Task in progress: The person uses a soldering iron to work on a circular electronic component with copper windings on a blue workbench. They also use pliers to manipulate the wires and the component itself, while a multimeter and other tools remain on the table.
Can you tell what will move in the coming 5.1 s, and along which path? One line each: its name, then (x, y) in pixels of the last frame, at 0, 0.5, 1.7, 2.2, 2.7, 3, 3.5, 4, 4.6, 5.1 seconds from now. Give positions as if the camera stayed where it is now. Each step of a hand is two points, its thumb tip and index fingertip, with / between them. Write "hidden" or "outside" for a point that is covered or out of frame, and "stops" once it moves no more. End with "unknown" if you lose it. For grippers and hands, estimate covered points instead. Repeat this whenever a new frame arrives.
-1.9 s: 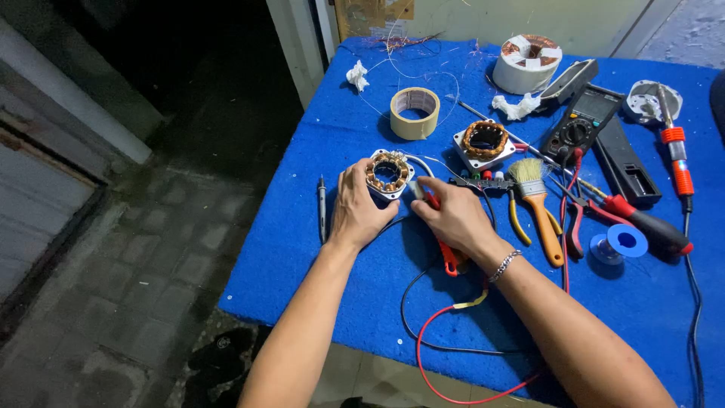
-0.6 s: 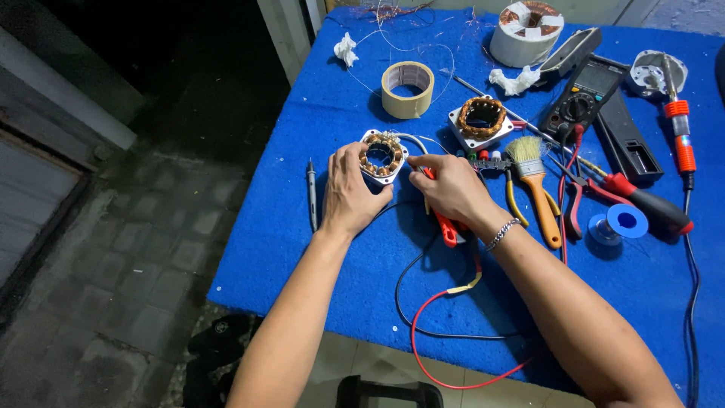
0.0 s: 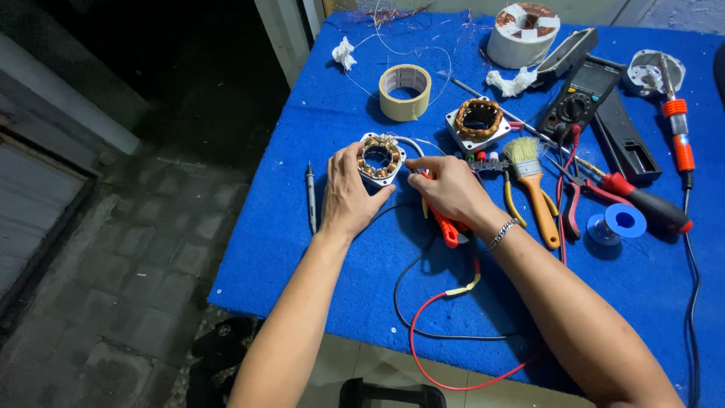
red utility knife: (439, 209) (445, 216) (450, 221) (450, 222) (451, 223) (448, 222) (445, 222) (444, 222) (438, 209) (444, 227)
right hand: (413, 180)/(404, 166) (412, 190)/(404, 173) (417, 187)/(406, 170) (414, 194)/(401, 178) (414, 196)/(398, 180) (412, 191)/(398, 175) (412, 193)/(399, 175) (410, 193)/(398, 174) (413, 179)/(405, 160) (409, 202)/(398, 183)

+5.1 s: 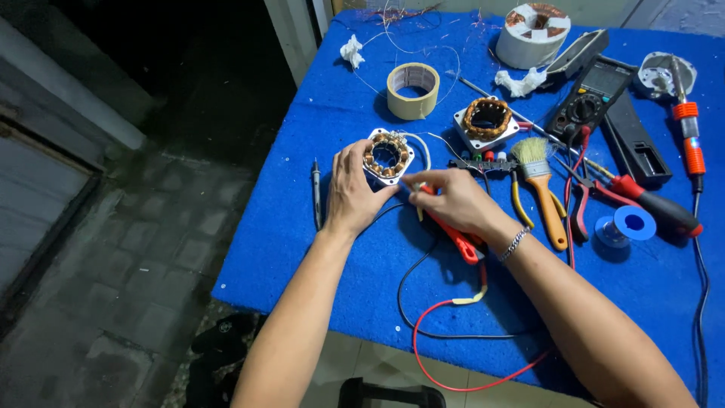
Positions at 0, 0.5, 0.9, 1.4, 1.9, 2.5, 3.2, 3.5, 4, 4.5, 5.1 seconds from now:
red utility knife: (450, 227) (448, 228) (446, 230) (455, 210) (446, 212) (447, 210) (446, 214) (441, 220) (449, 222) (449, 215) (448, 214)
left hand: (397, 190)/(372, 143) (397, 188)/(372, 142) (397, 186)/(370, 141) (403, 178)/(363, 134) (400, 184)/(370, 142) (399, 181)/(354, 134) (391, 195)/(365, 131) (391, 191)/(362, 130) (390, 189)/(362, 130) (389, 192)/(369, 135) (389, 196)/(374, 140)
right hand: (414, 201)/(403, 182) (411, 201)/(399, 182) (413, 201)/(399, 181) (434, 173)/(427, 151) (420, 186)/(417, 159) (424, 176)/(431, 147) (422, 186)/(418, 154) (420, 194)/(416, 163) (422, 198)/(415, 171) (425, 182)/(419, 161) (425, 178)/(419, 159)

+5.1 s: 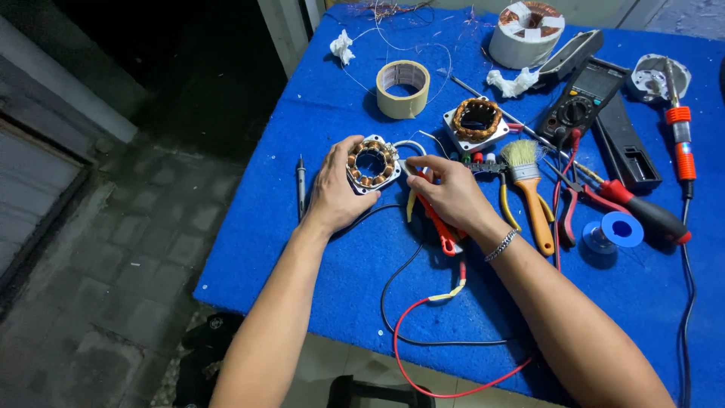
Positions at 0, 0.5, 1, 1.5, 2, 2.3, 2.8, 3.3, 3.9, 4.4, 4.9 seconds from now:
left hand: (377, 195)/(362, 138) (377, 192)/(354, 134) (383, 188)/(347, 151) (379, 198)/(350, 142) (377, 196)/(348, 142) (377, 195)/(347, 148) (389, 191)/(369, 145) (365, 156)/(369, 146) (371, 149)/(371, 146) (372, 145)/(372, 145) (383, 144)/(380, 147)

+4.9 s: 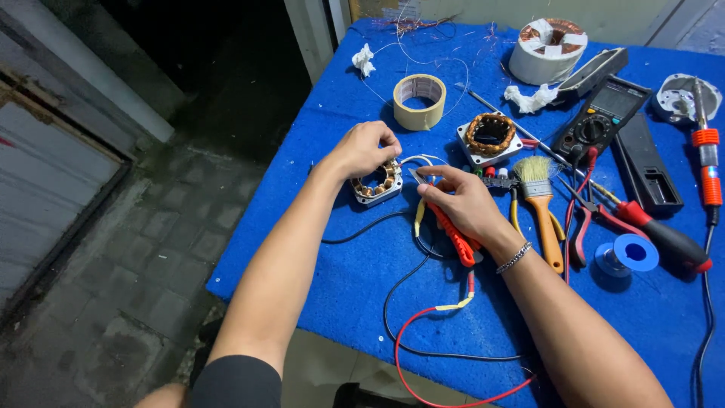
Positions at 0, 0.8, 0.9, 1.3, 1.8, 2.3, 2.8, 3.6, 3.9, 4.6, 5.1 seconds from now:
red utility knife: (450, 226) (449, 226) (449, 227) (451, 227) (452, 224) (452, 222) (452, 223) (450, 218) (446, 208) (439, 202) (437, 202)
left hand: (396, 153)/(392, 156) (401, 138)/(404, 138) (385, 129)/(396, 127) (383, 158)/(392, 159) (382, 161)/(397, 156) (382, 166)/(399, 157) (383, 165)/(400, 150) (385, 168)/(388, 147) (390, 170)/(390, 157) (390, 171)/(398, 159) (390, 171)/(399, 159)
right hand: (422, 188)/(420, 169) (423, 189)/(420, 170) (424, 190)/(420, 171) (423, 188)/(420, 170) (423, 187)/(423, 169) (426, 184)/(424, 168) (426, 186)/(424, 169) (432, 189)/(435, 162) (432, 185)/(437, 174) (429, 190)/(428, 165) (427, 187)/(425, 164)

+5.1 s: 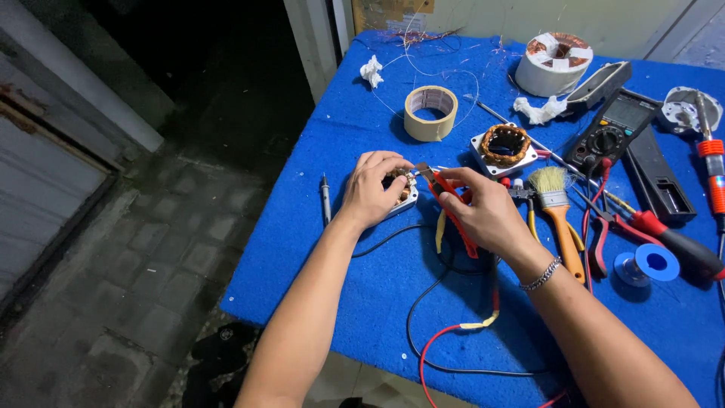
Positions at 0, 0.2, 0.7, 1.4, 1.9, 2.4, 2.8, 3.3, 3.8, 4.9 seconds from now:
right hand: (444, 196)/(440, 173) (445, 196)/(440, 172) (445, 198)/(440, 176) (447, 196)/(442, 175) (443, 204)/(434, 179) (447, 203)/(438, 176) (445, 203)/(435, 178) (450, 203)/(442, 177) (445, 201)/(435, 176) (457, 203)/(444, 176)

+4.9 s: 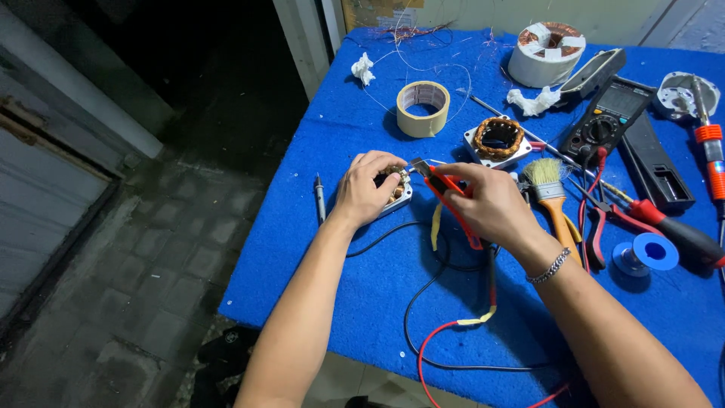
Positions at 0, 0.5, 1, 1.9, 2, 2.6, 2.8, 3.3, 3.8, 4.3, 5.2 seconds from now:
red utility knife: (453, 204) (451, 205) (451, 205) (453, 206) (455, 206) (467, 203) (461, 207) (460, 177) (469, 176) (455, 182) (456, 171)
left hand: (395, 178)/(404, 167) (396, 179)/(401, 165) (397, 178)/(400, 168) (396, 179)/(400, 168) (396, 178)/(400, 169) (396, 187)/(396, 169) (400, 192)/(398, 169) (409, 201)/(403, 166) (412, 206)/(404, 165) stops
right hand: (452, 199)/(438, 172) (450, 198)/(437, 172) (448, 199)/(434, 173) (449, 198)/(436, 176) (451, 196)/(438, 173) (462, 190)/(453, 175) (459, 189)/(455, 174) (462, 190)/(470, 175) (443, 179)/(456, 159) (431, 182)/(439, 158) (431, 171)/(442, 154)

